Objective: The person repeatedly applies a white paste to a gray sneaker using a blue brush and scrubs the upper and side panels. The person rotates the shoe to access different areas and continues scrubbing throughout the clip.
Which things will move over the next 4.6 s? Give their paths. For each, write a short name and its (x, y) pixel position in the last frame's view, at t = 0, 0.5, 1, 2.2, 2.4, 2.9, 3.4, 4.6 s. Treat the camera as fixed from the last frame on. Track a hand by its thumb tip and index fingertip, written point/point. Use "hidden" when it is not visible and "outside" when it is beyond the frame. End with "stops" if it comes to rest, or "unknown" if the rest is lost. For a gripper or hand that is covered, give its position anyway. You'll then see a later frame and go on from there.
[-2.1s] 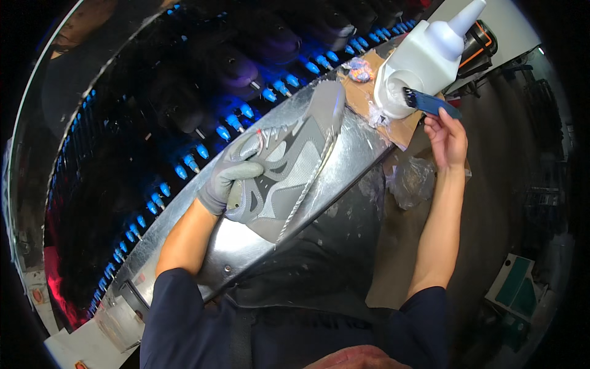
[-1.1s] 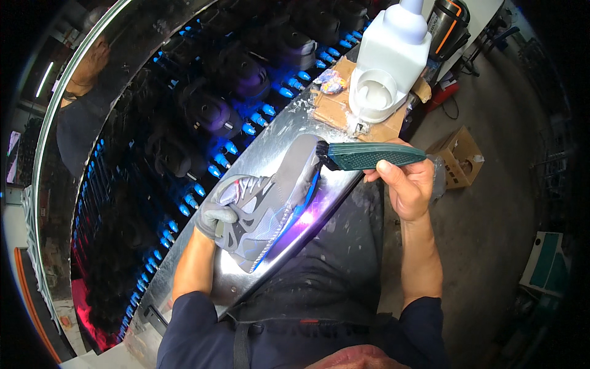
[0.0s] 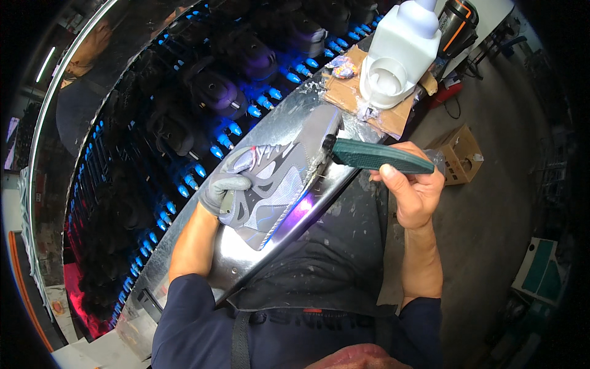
blue-green brush: (376, 156) (343, 198) (331, 193) (313, 207) (317, 213) (337, 167) (360, 185) (376, 171)
gray sneaker: (278, 181) (275, 175) (276, 171) (278, 168) (281, 164) (277, 147) (286, 146) (286, 131)
left hand: (245, 185)/(270, 150) (246, 179)/(268, 144) (248, 173)/(268, 136) (252, 167)/(273, 126) (254, 163)/(274, 126) (253, 127)/(281, 101) (258, 127)/(277, 95) (254, 97)/(275, 84)
right hand: (384, 168)/(381, 159) (346, 203)/(351, 189) (347, 200)/(340, 182) (340, 216)/(320, 196) (339, 221)/(325, 202) (340, 180)/(342, 163) (362, 195)/(366, 181) (379, 186)/(381, 170)

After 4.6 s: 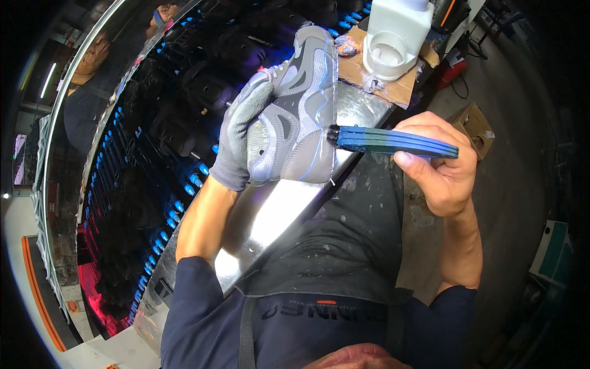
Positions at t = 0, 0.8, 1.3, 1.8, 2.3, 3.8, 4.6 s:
blue-green brush: (392, 141) (396, 160) (399, 147) (400, 146) (445, 136) (358, 147) (371, 92)
gray sneaker: (297, 115) (309, 91) (325, 76) (329, 65) (341, 79) (297, 140) (164, 200)
left hand: (262, 84)/(281, 70) (292, 79)/(278, 51) (278, 36)/(321, 42) (266, 32)/(309, 34) (284, 33)/(316, 42) (266, 117)/(280, 110) (125, 199)/(132, 192)
right hand: (397, 157)/(397, 139) (405, 165)/(411, 140) (416, 152)/(414, 140) (418, 157)/(413, 144) (444, 151)/(453, 124) (365, 158)/(370, 139) (383, 93)/(374, 93)

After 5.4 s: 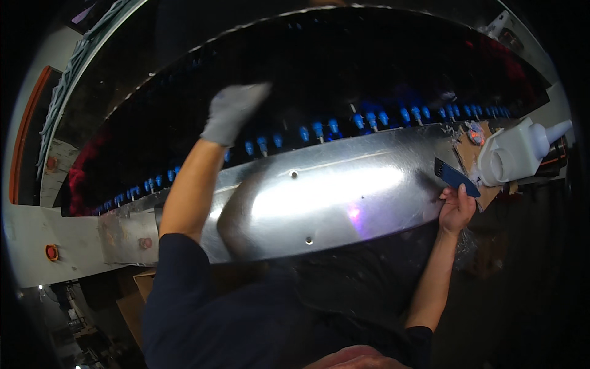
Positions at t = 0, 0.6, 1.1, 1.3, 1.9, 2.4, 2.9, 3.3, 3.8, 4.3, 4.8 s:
blue-green brush: (455, 178) (449, 177) (486, 194) (497, 196) (504, 165) (505, 171) (482, 186) (436, 213) (437, 207) (450, 194) (436, 193)
gray sneaker: hidden (326, 125) (409, 166) (354, 136) (433, 149) (401, 175) (382, 172) (379, 170) (376, 168) (377, 168) (363, 171)
left hand: (275, 69)/(249, 43) (326, 118)/(322, 100) (396, 233)/(427, 184) (378, 173)/(391, 118) (436, 195)/(452, 140) (371, 215)/(393, 164) (342, 186)/(362, 163) unknown
right hand: (463, 185)/(458, 181) (457, 184)/(451, 180) (490, 203)/(486, 196) (499, 202)/(495, 199) (502, 167)/(505, 171) (508, 172)/(506, 174) (489, 194)/(482, 191) (434, 221)/(441, 210) (435, 216)/(443, 207) (451, 201)/(456, 194) (438, 202)/(435, 195)

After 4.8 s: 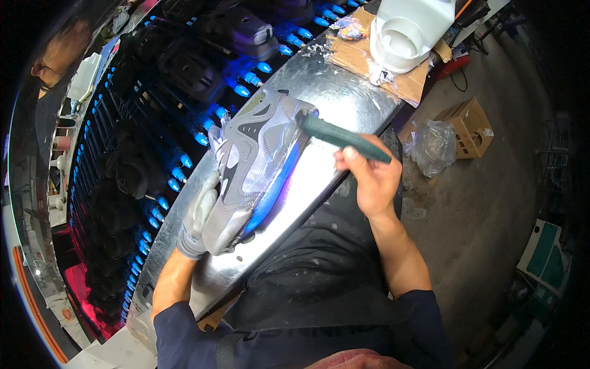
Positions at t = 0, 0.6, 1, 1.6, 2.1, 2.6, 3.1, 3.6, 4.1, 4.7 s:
blue-green brush: (343, 137) (362, 100) (358, 133) (342, 169) (332, 187) (325, 196) (313, 220) (374, 149) (391, 163) (395, 211)
gray sneaker: (256, 166) (256, 172) (254, 170) (261, 163) (265, 159) (269, 152) (272, 151) (289, 160) (296, 157) (299, 151)
left hand: (227, 207)/(228, 171) (218, 217)/(216, 183) (218, 213)/(219, 182) (220, 202)/(224, 172) (229, 198)/(229, 168) (241, 197)/(236, 159) (241, 198)/(236, 164) (303, 197)/(294, 153) (291, 207)/(300, 154) (296, 197)/(307, 130)
right hand: (350, 148)/(344, 140) (369, 105)/(364, 104) (363, 142)/(361, 128) (346, 175)/(347, 156) (339, 196)/(336, 183) (329, 207)/(328, 194) (323, 222)/(316, 205) (387, 163)/(373, 152) (399, 175)/(393, 166) (398, 222)/(406, 201)

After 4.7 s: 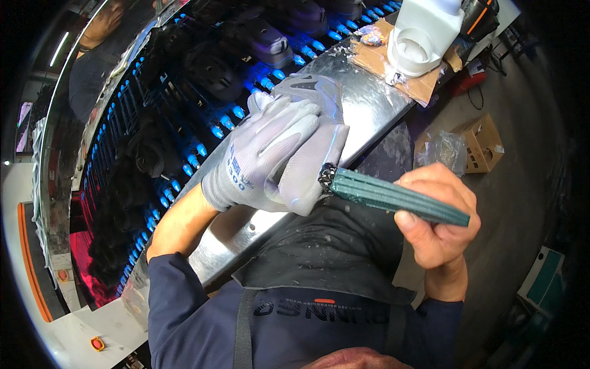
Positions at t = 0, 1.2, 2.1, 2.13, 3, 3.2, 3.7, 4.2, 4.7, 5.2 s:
blue-green brush: (392, 196) (446, 190) (453, 72) (453, 70) (442, 55) (444, 61) (405, 98) (410, 97) (386, 140) (395, 122)
gray sneaker: (309, 138) (372, 103) (314, 104) (316, 100) (307, 125) (307, 128) (304, 136) (305, 140) (307, 138) (311, 130)
left hand: (302, 184)/(318, 118) (356, 144)/(391, 82) (291, 101)/(309, 68) (289, 96)/(312, 66) (281, 124)/(291, 100) (278, 128)/(293, 101) (269, 143)/(292, 110) (266, 151)/(290, 113) (272, 143)/(291, 106) (287, 129)/(304, 101)
right hand: (395, 209)/(403, 187) (459, 201)/(467, 181) (457, 76)/(456, 75) (455, 73)/(455, 72) (444, 53)/(445, 59) (456, 62)/(451, 65) (419, 105)/(407, 97) (418, 104)/(412, 97) (392, 147)/(394, 129) (400, 136)/(403, 121)

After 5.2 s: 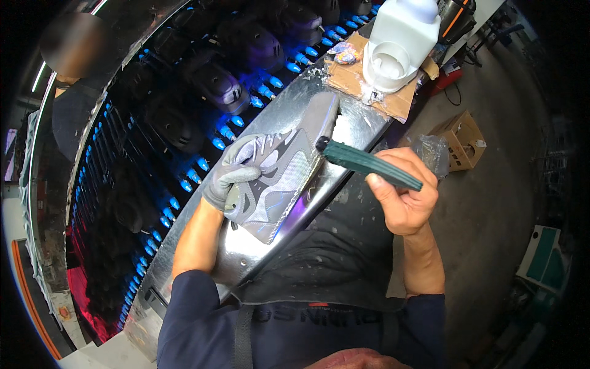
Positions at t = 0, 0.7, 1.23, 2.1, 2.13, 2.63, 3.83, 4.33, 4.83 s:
blue-green brush: (367, 163) (340, 187) (323, 212) (366, 165) (363, 162) (377, 183) (378, 207) (389, 193) (405, 187)
gray sneaker: (281, 172) (284, 167) (281, 171) (286, 154) (285, 150) (291, 152) (294, 137) (301, 124) (323, 95)
left hand: (255, 176)/(271, 138) (254, 171)/(266, 135) (257, 170)/(270, 138) (260, 133)/(285, 110) (260, 128)/(287, 106) (263, 132)/(281, 104) (274, 107)/(285, 90) (272, 94)/(288, 74) (287, 53)/(322, 53)
right hand: (372, 177)/(375, 162) (355, 193)/(351, 178) (333, 217)/(330, 203) (367, 180)/(366, 164) (368, 178)/(367, 161) (378, 197)/(382, 183) (384, 213)/(386, 196) (392, 201)/(396, 184) (410, 195)/(420, 172)

